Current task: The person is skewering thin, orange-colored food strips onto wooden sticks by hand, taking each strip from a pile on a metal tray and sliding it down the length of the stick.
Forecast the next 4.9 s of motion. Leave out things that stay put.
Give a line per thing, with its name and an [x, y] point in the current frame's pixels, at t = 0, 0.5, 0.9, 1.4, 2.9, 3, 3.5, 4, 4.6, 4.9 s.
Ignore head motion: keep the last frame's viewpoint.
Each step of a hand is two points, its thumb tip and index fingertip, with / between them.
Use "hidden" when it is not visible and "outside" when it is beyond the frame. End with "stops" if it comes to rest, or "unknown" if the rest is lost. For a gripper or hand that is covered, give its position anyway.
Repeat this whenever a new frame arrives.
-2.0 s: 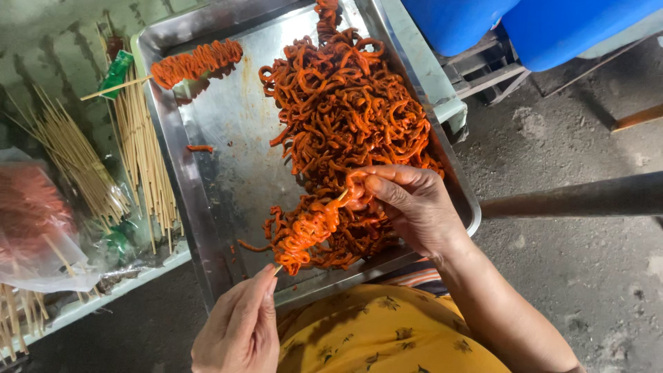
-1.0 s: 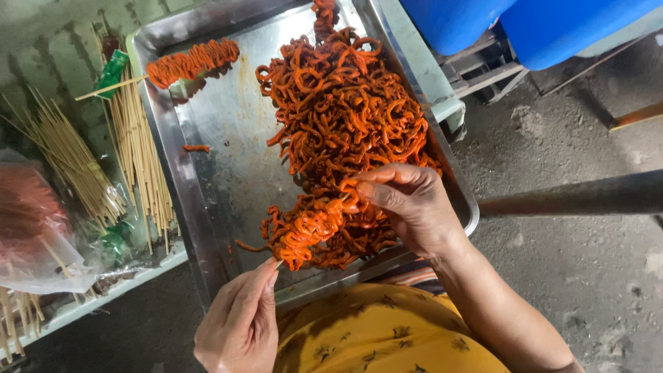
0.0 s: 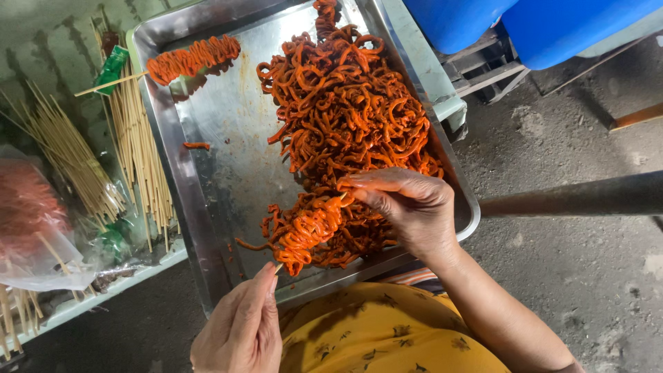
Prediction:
left hand: [271, 288]/[267, 266] [272, 275]/[265, 263] [276, 281]/[268, 267] [276, 280]/[270, 265] [268, 304]/[265, 276] [268, 301]/[264, 273] [261, 293]/[257, 273] [264, 283]/[261, 266] [266, 288]/[263, 269] [279, 290]/[274, 272]
right hand: [361, 197]/[358, 185] [381, 179]/[363, 178] [370, 177]/[362, 171] [372, 178]/[359, 177] [359, 206]/[348, 203] [363, 203]/[353, 203] [365, 188]/[340, 183] [364, 196]/[358, 181] [365, 199]/[362, 186] [358, 204]/[356, 192]

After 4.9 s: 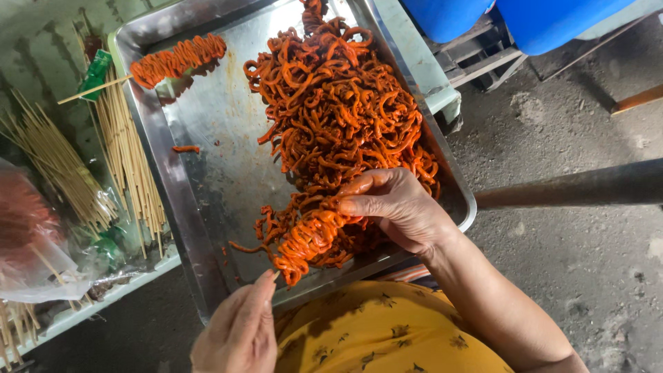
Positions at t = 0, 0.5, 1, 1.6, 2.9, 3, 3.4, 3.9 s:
wooden skewer threaded with orange strips: [310, 238] [308, 237] [307, 239] [305, 236] [308, 239] [308, 238] [301, 234] [299, 230]
left hand: [274, 295]/[267, 277] [267, 291]/[263, 273] [267, 296]/[262, 279] [267, 285]/[259, 272] [269, 293]/[264, 275] [267, 291]/[263, 275] [264, 290]/[258, 273] [261, 288]/[253, 273]
right hand: [349, 205]/[347, 193] [358, 221]/[342, 201] [352, 210]/[347, 191] [360, 187]/[352, 179] [363, 169]/[338, 170] [358, 173]/[339, 172] [361, 186]/[351, 175] [355, 196]/[350, 182]

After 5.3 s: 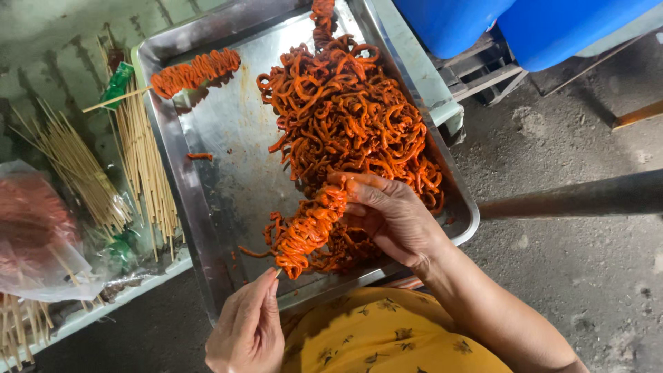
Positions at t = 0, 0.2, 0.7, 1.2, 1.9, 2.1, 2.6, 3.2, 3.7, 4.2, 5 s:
wooden skewer threaded with orange strips: [310, 230] [310, 231] [311, 234] [305, 234] [315, 215] [320, 215] [319, 216] [317, 220] stops
left hand: [273, 282]/[267, 269] [273, 280]/[265, 269] [279, 286]/[270, 271] [272, 286]/[263, 275] [285, 263]/[277, 252] [288, 264]/[282, 251] stops
right hand: [360, 186]/[345, 179] [359, 188]/[350, 182] [357, 195]/[356, 182] [355, 197]/[353, 184] [320, 234]/[318, 201] [318, 234]/[315, 213] [309, 241]/[305, 212] [343, 205]/[342, 196] [348, 200]/[326, 179] [362, 180]/[345, 175] [326, 220]/[318, 197]

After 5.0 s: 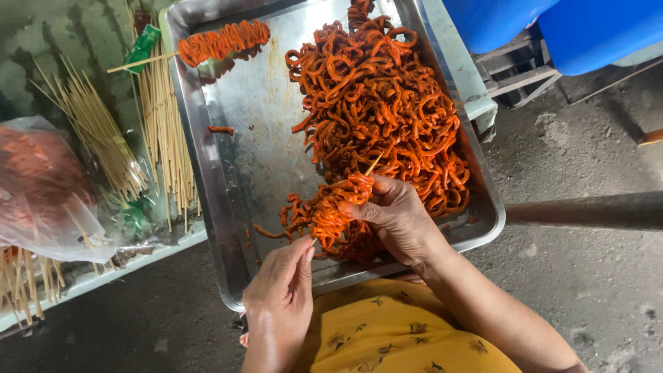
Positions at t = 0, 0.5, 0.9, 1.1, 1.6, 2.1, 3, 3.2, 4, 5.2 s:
wooden skewer threaded with orange strips: [338, 207] [326, 203] [331, 202] [335, 206] [329, 200] [307, 202] [312, 209] [323, 220] [331, 226] [328, 227]
left hand: [310, 252]/[305, 239] [298, 248]/[294, 236] [304, 249]/[299, 234] [307, 254]/[301, 238] [303, 246]/[300, 234] [287, 249]/[295, 239] [289, 259]/[290, 244] [290, 267]/[285, 254] [298, 268]/[294, 257] [296, 271]/[290, 255]
right hand: [350, 207]/[342, 184] [353, 217]/[351, 206] [347, 225]/[343, 213] [352, 220]/[346, 212] [350, 227]/[339, 226] [361, 225]/[344, 209] [390, 188]/[371, 182] [394, 185]/[379, 170] [393, 183]/[382, 171] [367, 200]/[363, 194]

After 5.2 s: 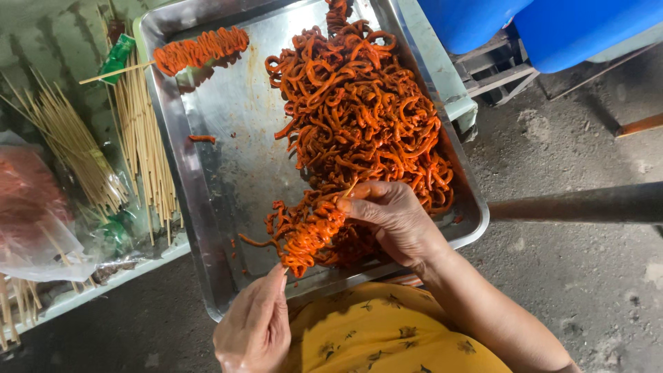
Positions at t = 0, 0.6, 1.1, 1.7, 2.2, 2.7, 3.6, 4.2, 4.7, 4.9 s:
wooden skewer threaded with orange strips: [313, 235] [253, 221] [242, 218] [241, 214] [241, 208] [243, 208] stops
left hand: [282, 282]/[276, 266] [234, 267]/[230, 259] [233, 267]/[225, 260] [239, 263]/[231, 256] [241, 260]/[234, 251] stops
right hand: [351, 206]/[347, 199] [390, 199]/[384, 184] [385, 228]/[378, 206] [392, 208]/[387, 193] [414, 166]/[414, 151] [349, 254]/[343, 244] [399, 199]/[395, 190] [417, 200]/[413, 188] [424, 208]/[417, 186] [401, 213]/[388, 191]

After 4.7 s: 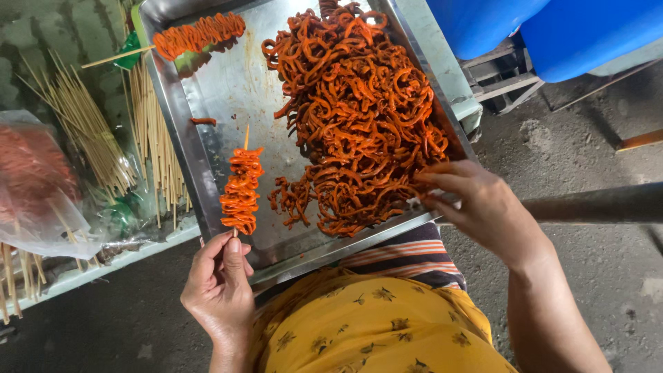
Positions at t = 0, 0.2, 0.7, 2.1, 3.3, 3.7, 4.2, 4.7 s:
wooden skewer threaded with orange strips: [241, 191] [243, 191] [245, 190] [302, 231] [305, 230] [310, 236] [312, 233] [307, 244]
left hand: [238, 243]/[232, 233] [238, 243]/[232, 233] [239, 243]/[232, 233] [271, 277]/[265, 262] [271, 277]/[265, 265] [276, 279]/[269, 270] [276, 277]/[271, 268] [270, 290]/[268, 271]
right hand: [423, 199]/[417, 176] [399, 202]/[387, 177] [357, 195]/[362, 182] [382, 177]/[373, 166] [372, 186]/[370, 167] [375, 171]/[361, 169] [376, 176]/[363, 170] [365, 192]/[357, 180]

